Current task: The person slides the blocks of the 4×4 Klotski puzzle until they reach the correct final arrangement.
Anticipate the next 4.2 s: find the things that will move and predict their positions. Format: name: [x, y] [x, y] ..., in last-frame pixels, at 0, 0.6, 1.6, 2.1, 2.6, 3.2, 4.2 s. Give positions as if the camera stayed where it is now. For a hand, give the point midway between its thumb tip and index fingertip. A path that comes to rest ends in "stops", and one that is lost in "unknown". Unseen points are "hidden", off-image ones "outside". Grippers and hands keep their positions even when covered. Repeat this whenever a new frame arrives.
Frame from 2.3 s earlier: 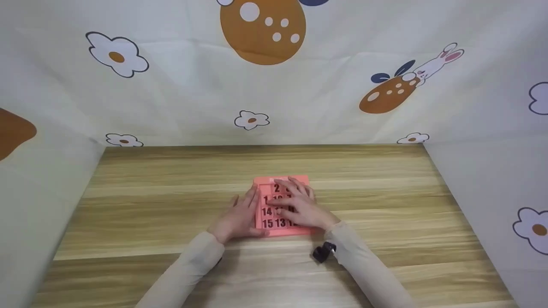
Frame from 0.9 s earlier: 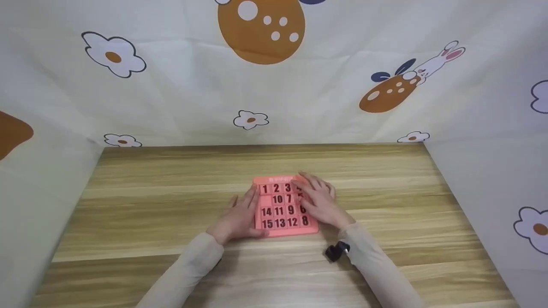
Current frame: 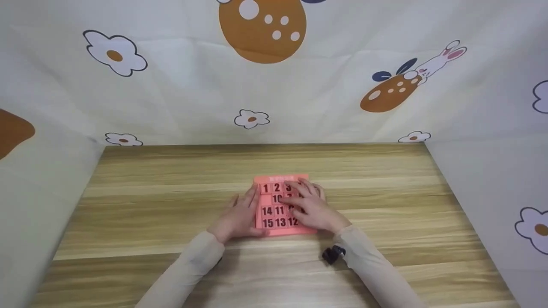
pink number 7 tile: [289, 197] [290, 198] [278, 198] stops
pink number 5 tile: [301, 197] [301, 197] [295, 197] [290, 198] stops
pink number 6 tile: [303, 208] [303, 208] [303, 208] [303, 208] [302, 199] [302, 196] [296, 196]
right hand: [281, 207] [294, 202] [301, 204] [307, 212] [307, 207] [304, 207] [298, 217]

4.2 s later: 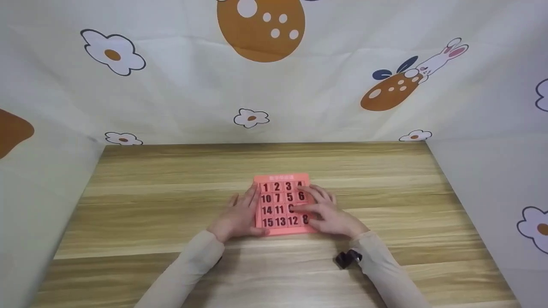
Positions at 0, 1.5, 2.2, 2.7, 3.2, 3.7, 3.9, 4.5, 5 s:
pink number 7 tile: [278, 198] [279, 208] stops
pink number 5 tile: [289, 197] [289, 197] [288, 197] [279, 197] stops
pink number 9 tile: [291, 209] hidden hidden [303, 208] [303, 208] [303, 208] [302, 207] [303, 207] [301, 196]
right hand: [298, 216] [282, 211] [286, 207] [289, 208] [304, 201] [302, 208] [307, 214] [310, 215] [310, 221]

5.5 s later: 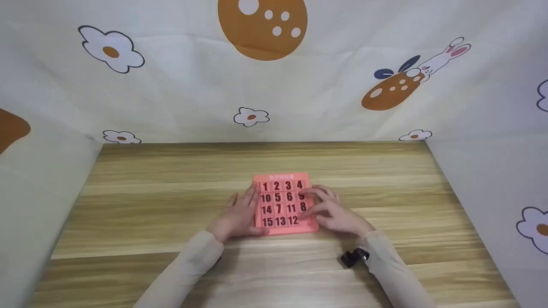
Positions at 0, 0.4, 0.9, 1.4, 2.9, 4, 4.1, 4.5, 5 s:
pink number 10 tile: [265, 198] [265, 198] [265, 198] [265, 198] [265, 198] [265, 198] [265, 198] [266, 200] [267, 210]
pink number 7 tile: [278, 209] [278, 209] [278, 209] [278, 209] [291, 209] hidden hidden hidden hidden
pink number 11 tile: [291, 208] [291, 208] [291, 208] [291, 208] [293, 220] stops
pink number 12 tile: [293, 220] [293, 220] [294, 220] [306, 219] stops
pink number 14 tile: [266, 210] [266, 210] [266, 210] [266, 210] [266, 210] [278, 209] stops
right hand: [305, 221] [293, 222] [294, 221] [303, 217] [287, 214] [280, 217] [282, 215] [271, 212] [273, 213]

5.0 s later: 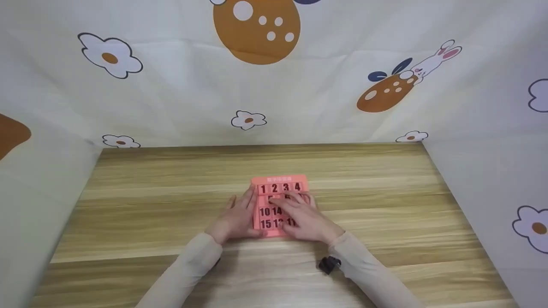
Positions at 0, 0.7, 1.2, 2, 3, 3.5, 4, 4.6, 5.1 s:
pink number 7 tile: hidden [289, 210] [289, 210] [289, 209] [287, 198] stops
pink number 6 tile: [287, 198] [282, 198] [279, 199] stops
right hand: [271, 215] [281, 209] [281, 210] [295, 214] [295, 211] [305, 208] [306, 210] [284, 222] [282, 220]

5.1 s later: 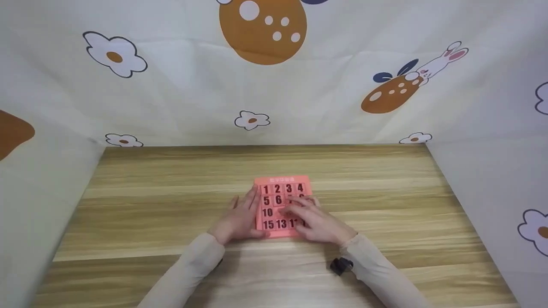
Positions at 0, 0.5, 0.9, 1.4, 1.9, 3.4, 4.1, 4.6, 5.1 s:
pink number 7 tile: [290, 198] [290, 198] [286, 200] [278, 200] [278, 200] [278, 200] [278, 200] [290, 199] [290, 199]
pink number 6 tile: [278, 200] [280, 211] stops
pink number 9 tile: [302, 198] [302, 198] [302, 198] [302, 198] [302, 198] [290, 199] [292, 211] stops
pink number 14 tile: [284, 212] [289, 211] [292, 211] [292, 211] [292, 211] [304, 210] stops
right hand: [285, 221] [283, 221] [289, 211] [300, 203] [307, 205] [305, 214] [291, 215] [291, 213] [284, 226]

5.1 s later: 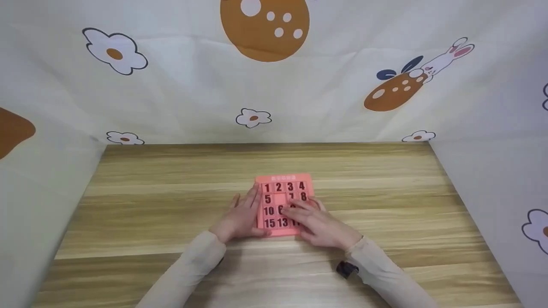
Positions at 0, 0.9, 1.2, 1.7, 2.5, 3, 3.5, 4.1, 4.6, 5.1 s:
pink number 6 tile: [281, 210] [280, 203] [280, 198] stops
pink number 9 tile: [293, 209] [293, 209] [293, 209] [293, 209] [293, 209] [293, 209] [293, 209] [285, 209] stops
pink number 11 tile: [295, 222] [295, 222] [295, 222] [295, 222] [295, 222] [295, 222] [295, 222] [295, 222] [295, 221] [294, 209]
right hand: [286, 224] [284, 220] [284, 213] [288, 220] [296, 220] [301, 222] [295, 224] [290, 226] [291, 230] [296, 225]

